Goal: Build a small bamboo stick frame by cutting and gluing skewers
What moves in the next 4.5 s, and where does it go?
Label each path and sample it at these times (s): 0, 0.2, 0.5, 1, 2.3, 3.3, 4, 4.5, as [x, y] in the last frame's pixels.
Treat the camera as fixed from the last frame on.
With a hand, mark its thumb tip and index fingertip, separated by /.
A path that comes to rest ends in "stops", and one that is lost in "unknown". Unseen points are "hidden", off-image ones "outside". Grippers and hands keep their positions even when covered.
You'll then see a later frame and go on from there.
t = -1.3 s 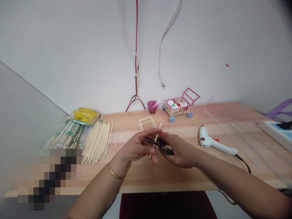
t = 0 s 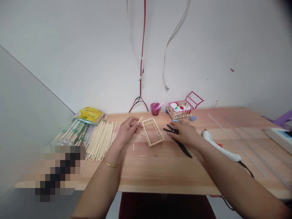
dark-handled pruning shears: [177, 133] [186, 140] stops
rectangular bamboo stick frame: [153, 132] [153, 132] [153, 132] [153, 132] [165, 141] stops
short bamboo stick piece: [139, 120] [149, 127] [156, 133] [161, 128] stops
left hand: [140, 123]/[140, 122] [149, 128]/[147, 130] [159, 135]/[156, 138] [144, 123]/[143, 117] [154, 129]/[155, 128] [153, 129]/[154, 127] [153, 130]/[156, 130] [155, 131]/[156, 130]
right hand: [169, 131]/[171, 125] [166, 128]/[164, 122] [161, 135]/[156, 133] [165, 128]/[162, 128] [163, 129]/[159, 129] [163, 130]/[162, 130] stops

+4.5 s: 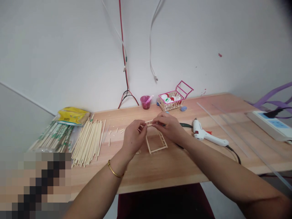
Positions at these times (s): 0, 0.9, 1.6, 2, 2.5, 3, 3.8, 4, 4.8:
rectangular bamboo stick frame: [156, 136] [154, 136] [154, 136] [154, 136] [154, 136] [150, 137] [149, 131] stops
left hand: [145, 127]/[147, 126] [142, 126]/[147, 125] [144, 125]/[144, 125] [143, 127]/[144, 127] [143, 126]/[145, 127] [142, 125]/[144, 125] [105, 121]/[105, 122] [105, 127]/[103, 128] [107, 128]/[104, 129]
right hand: [154, 124]/[152, 125] [157, 123]/[155, 121] [157, 123]/[155, 121] [157, 123]/[155, 121] [157, 123]/[155, 122] [156, 123]/[153, 122] [161, 118]/[159, 119] [161, 119]/[158, 119] [159, 123]/[157, 122]

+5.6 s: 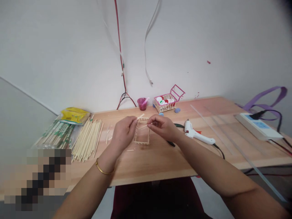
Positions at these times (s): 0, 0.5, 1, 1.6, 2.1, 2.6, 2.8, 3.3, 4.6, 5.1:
rectangular bamboo stick frame: [142, 131] [142, 131] [142, 131] [142, 131] [142, 131] [142, 131] [142, 131] [142, 131] [142, 131] [135, 128]
short bamboo stick piece: [145, 126] [150, 123] [147, 126] [146, 127] [149, 129] [150, 128] [150, 128] [150, 127] [157, 157] [145, 148]
long bamboo skewer: [132, 124] [141, 143] [143, 146] [142, 147] [144, 149] [143, 146] [143, 146] [141, 143] [131, 130] [131, 129]
left hand: [136, 121]/[138, 122] [149, 129]/[150, 135] [150, 131]/[152, 134] [151, 132]/[152, 135] [151, 133]/[154, 135] [152, 134]/[154, 137] [151, 134]/[153, 137] [150, 134]/[152, 137] [135, 124]/[134, 127] [134, 123]/[133, 126]
right hand: [149, 126]/[149, 125] [150, 124]/[151, 119] [149, 127]/[148, 122] [148, 126]/[147, 123] [149, 124]/[151, 125] [151, 120]/[153, 121] [151, 120]/[153, 121] [151, 120]/[153, 121] [155, 151]/[157, 150] [144, 143]/[146, 143]

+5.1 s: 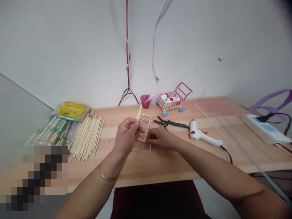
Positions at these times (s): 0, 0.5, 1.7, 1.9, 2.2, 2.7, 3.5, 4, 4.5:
dark-handled pruning shears: [171, 125] [168, 129] [153, 127] [152, 129] [153, 130] [154, 136] [151, 132] [168, 118] [169, 127]
long bamboo skewer: [136, 128] [130, 128] [139, 128] [142, 129] [144, 130] [144, 141] [128, 155] [128, 131] [127, 131]
left hand: [140, 122]/[138, 125] [135, 118]/[133, 121] [143, 123]/[137, 123] [147, 125]/[140, 126] [149, 128]/[142, 126] [149, 141]/[148, 116] [144, 133]/[148, 119] [128, 115]/[124, 105] [126, 115]/[122, 107]
right hand: [147, 143]/[149, 143] [167, 139]/[170, 124] [162, 138]/[148, 124] [160, 139]/[147, 127] [159, 140]/[147, 126] [162, 144]/[146, 131] [153, 140]/[146, 136] [165, 124]/[166, 118] [157, 122]/[158, 114]

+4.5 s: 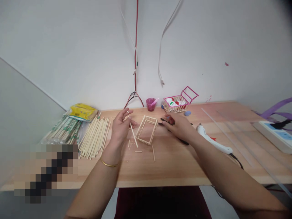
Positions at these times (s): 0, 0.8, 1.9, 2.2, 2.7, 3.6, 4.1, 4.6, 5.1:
dark-handled pruning shears: [174, 129] [186, 124] stops
rectangular bamboo stick frame: [147, 130] [150, 120] [149, 116] stops
long bamboo skewer: [133, 133] [134, 134] [136, 135] [132, 133] [144, 133] [148, 134] [148, 134] [151, 129] [156, 120]
short bamboo stick piece: hidden hidden [152, 144] [152, 151] [150, 123] [148, 126] [148, 127] [149, 127] [150, 122]
left hand: [132, 116]/[129, 109] [137, 118]/[134, 111] [138, 120]/[136, 111] [138, 119]/[134, 116] [146, 122]/[145, 118] [148, 124]/[148, 122] [149, 123]/[148, 122] [147, 125]/[148, 121] [148, 124]/[148, 126]
right hand: [163, 125]/[163, 117] [154, 125]/[154, 124] [159, 143]/[154, 143] [157, 150]/[154, 153] [153, 129]/[155, 128] [148, 131]/[150, 132] [147, 132]/[146, 134] [151, 130]/[153, 136] [158, 123]/[155, 122]

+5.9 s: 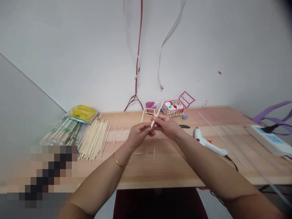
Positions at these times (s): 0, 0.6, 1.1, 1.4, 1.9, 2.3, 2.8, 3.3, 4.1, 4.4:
long bamboo skewer: [157, 114] [158, 116] [157, 117] [156, 118] [157, 117] [156, 117] [157, 117] [156, 117] [155, 121] [147, 119]
short bamboo stick piece: [153, 122] [154, 125] [154, 127] [154, 127] [154, 127] [155, 127] [155, 128] [154, 127] [153, 130] hidden
left hand: [153, 129]/[155, 127] [153, 131]/[154, 133] [155, 132]/[155, 133] [156, 134]/[156, 135] [156, 133]/[154, 135] [157, 135]/[156, 137] [157, 135]/[157, 135] [156, 132]/[156, 134] [157, 133]/[157, 134] [152, 127]/[151, 130]
right hand: [153, 117]/[152, 121] [152, 121]/[155, 126] [152, 123]/[156, 128] [152, 124]/[155, 128] [151, 124]/[156, 128] [151, 125]/[157, 130] [152, 125]/[157, 130] [151, 126]/[156, 130] [150, 129]/[155, 131] [150, 132]/[150, 122]

